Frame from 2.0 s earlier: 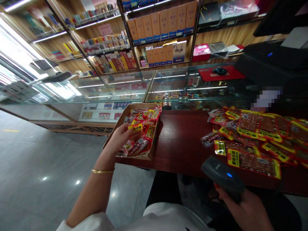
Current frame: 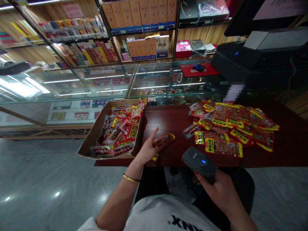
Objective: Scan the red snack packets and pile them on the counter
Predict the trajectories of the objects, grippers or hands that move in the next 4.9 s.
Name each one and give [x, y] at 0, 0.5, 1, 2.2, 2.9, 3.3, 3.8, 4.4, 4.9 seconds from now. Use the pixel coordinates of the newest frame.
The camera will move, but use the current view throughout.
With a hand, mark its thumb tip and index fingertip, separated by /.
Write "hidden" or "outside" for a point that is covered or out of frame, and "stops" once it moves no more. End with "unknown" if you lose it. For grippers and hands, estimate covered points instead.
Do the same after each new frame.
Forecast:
dark gray handheld barcode scanner: [199, 162] [200, 161] [217, 168] [203, 164] [204, 163] [205, 164] [206, 163] [203, 163] [201, 163]
red snack packet with yellow ends: [163, 145] [165, 144] [195, 130] stops
slim clear packet with dark red snack: hidden hidden hidden [109, 126] [165, 140] [165, 139] [164, 140] [164, 142] [165, 142]
left hand: [163, 150]/[160, 128] [165, 147]/[161, 128] [199, 129]/[198, 122] [111, 136]/[112, 127] [161, 147]/[165, 139] [165, 144]/[163, 140] [163, 145]/[163, 141] [164, 145]/[168, 138] [163, 146]/[169, 140]
right hand: [198, 173]/[195, 169] [200, 172]/[198, 169] [212, 178]/[211, 175] [199, 174]/[199, 174] [202, 173]/[200, 172] [202, 174]/[200, 172] [202, 174]/[200, 172] [201, 173]/[199, 169] [200, 172]/[198, 169]

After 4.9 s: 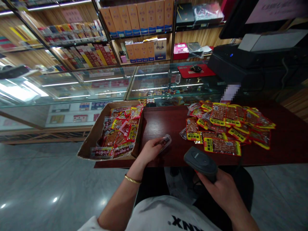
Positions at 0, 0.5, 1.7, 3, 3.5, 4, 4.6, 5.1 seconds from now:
dark gray handheld barcode scanner: [201, 162] [216, 167] [200, 164] [199, 162] [199, 162] [205, 161] [223, 167] [240, 177]
slim clear packet with dark red snack: [164, 142] [190, 124] hidden hidden hidden hidden hidden hidden
red snack packet with yellow ends: [114, 139] [114, 139] [114, 141] [163, 144] [162, 143] [172, 143] [200, 135] [243, 109]
left hand: [163, 146]/[168, 141] [192, 131]/[196, 126] [109, 143]/[110, 142] [159, 149]/[163, 142] [159, 149]/[162, 143] [168, 147]/[169, 141] [193, 142]/[201, 137] [247, 116]/[246, 116]
right hand: [199, 171]/[198, 168] [211, 174]/[209, 169] [195, 175]/[195, 174] [196, 172]/[195, 170] [197, 171]/[196, 169] [203, 169]/[199, 165] [218, 173]/[213, 172] [233, 182]/[228, 181]

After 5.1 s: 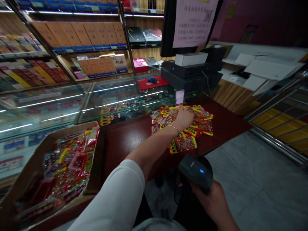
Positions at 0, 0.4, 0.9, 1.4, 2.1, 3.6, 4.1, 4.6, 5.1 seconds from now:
dark gray handheld barcode scanner: [196, 172] [179, 169] [163, 171] [165, 171] [167, 171] [168, 172] [187, 173] [198, 175] [169, 170]
red packet with greenish snack: hidden hidden [68, 166] [21, 166] [134, 160] [133, 150] [177, 134] [204, 138] [205, 145]
left hand: [192, 116]/[192, 116] [150, 150]/[157, 141] [66, 169]/[67, 164] [33, 172]/[39, 163] [131, 165]/[129, 152] [126, 150]/[124, 148] [178, 136]/[181, 127] [198, 144]/[205, 137] [83, 161]/[87, 150]
right hand: [191, 181]/[189, 180] [176, 180]/[176, 178] [158, 186]/[161, 184] [161, 182]/[162, 181] [164, 183]/[165, 181] [168, 182]/[168, 177] [185, 183]/[183, 177] [195, 183]/[192, 182] [167, 183]/[169, 182]

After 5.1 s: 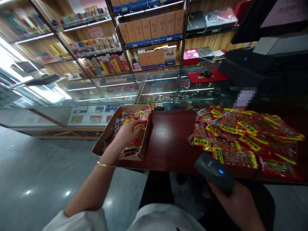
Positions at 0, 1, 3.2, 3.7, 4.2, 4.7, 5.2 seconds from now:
dark gray handheld barcode scanner: [215, 171] [212, 171] [202, 177] [233, 185] [239, 185] [236, 183] [211, 173]
red snack packet with yellow ends: [136, 129] [132, 128] [171, 147] [242, 118] [247, 115] hidden hidden
left hand: [142, 129]/[144, 123] [131, 137]/[133, 133] [172, 143]/[174, 143] [238, 123]/[246, 121] [255, 121]/[259, 119] [224, 124]/[230, 119] [127, 132]/[126, 130]
right hand: [211, 182]/[211, 182] [206, 181]/[207, 181] [203, 186]/[199, 177] [229, 193]/[223, 185] [235, 193]/[231, 188] [226, 191]/[227, 191] [205, 184]/[207, 182]

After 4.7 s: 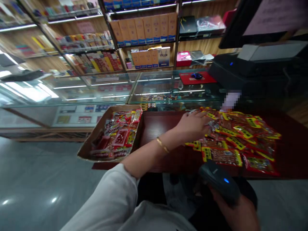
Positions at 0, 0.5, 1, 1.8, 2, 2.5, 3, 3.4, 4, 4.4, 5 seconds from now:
dark gray handheld barcode scanner: [219, 181] [198, 172] [197, 173] [195, 174] [189, 176] [184, 179] [186, 179] [216, 184] [231, 189] [203, 178] [195, 178]
clear packet with brown snack stick: [112, 128] [111, 129] [129, 138] [150, 152] [152, 149] [156, 150] [158, 149] [208, 130] [214, 142] [211, 142] [211, 142]
left hand: [209, 125]/[214, 120] [115, 135]/[114, 132] [127, 137]/[130, 131] [152, 143]/[158, 145] [152, 142]/[160, 143] [156, 142]/[162, 144] [159, 144]/[165, 144] [205, 133]/[208, 128] [219, 151]/[226, 152] [145, 132]/[148, 128] [120, 141]/[119, 138]
right hand: [211, 190]/[212, 189] [192, 183]/[194, 181] [192, 183]/[193, 183] [191, 184]/[191, 182] [188, 186]/[186, 183] [187, 189]/[183, 179] [190, 190]/[185, 180] [213, 192]/[209, 185] [226, 197]/[223, 190] [200, 189]/[199, 188] [191, 188]/[191, 188]

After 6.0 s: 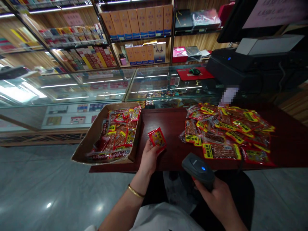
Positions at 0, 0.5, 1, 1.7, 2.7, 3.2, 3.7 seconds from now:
dark gray handheld barcode scanner: [198, 170] [198, 170] [199, 170] [201, 171] [237, 187] [239, 189] [209, 171]
small square red snack packet: [157, 139] [157, 139] [159, 138] [162, 138] [256, 148] [271, 148] [252, 155]
left hand: [161, 146]/[157, 138] [161, 145]/[157, 138] [163, 145]/[158, 139] [165, 145]/[161, 138] [255, 152]/[266, 155] [273, 157]/[260, 150] [131, 131]/[130, 125]
right hand: [196, 179]/[195, 179] [196, 179]/[196, 181] [197, 180]/[196, 178] [200, 180]/[197, 179] [229, 193]/[226, 190] [232, 195]/[230, 198] [201, 180]/[201, 181]

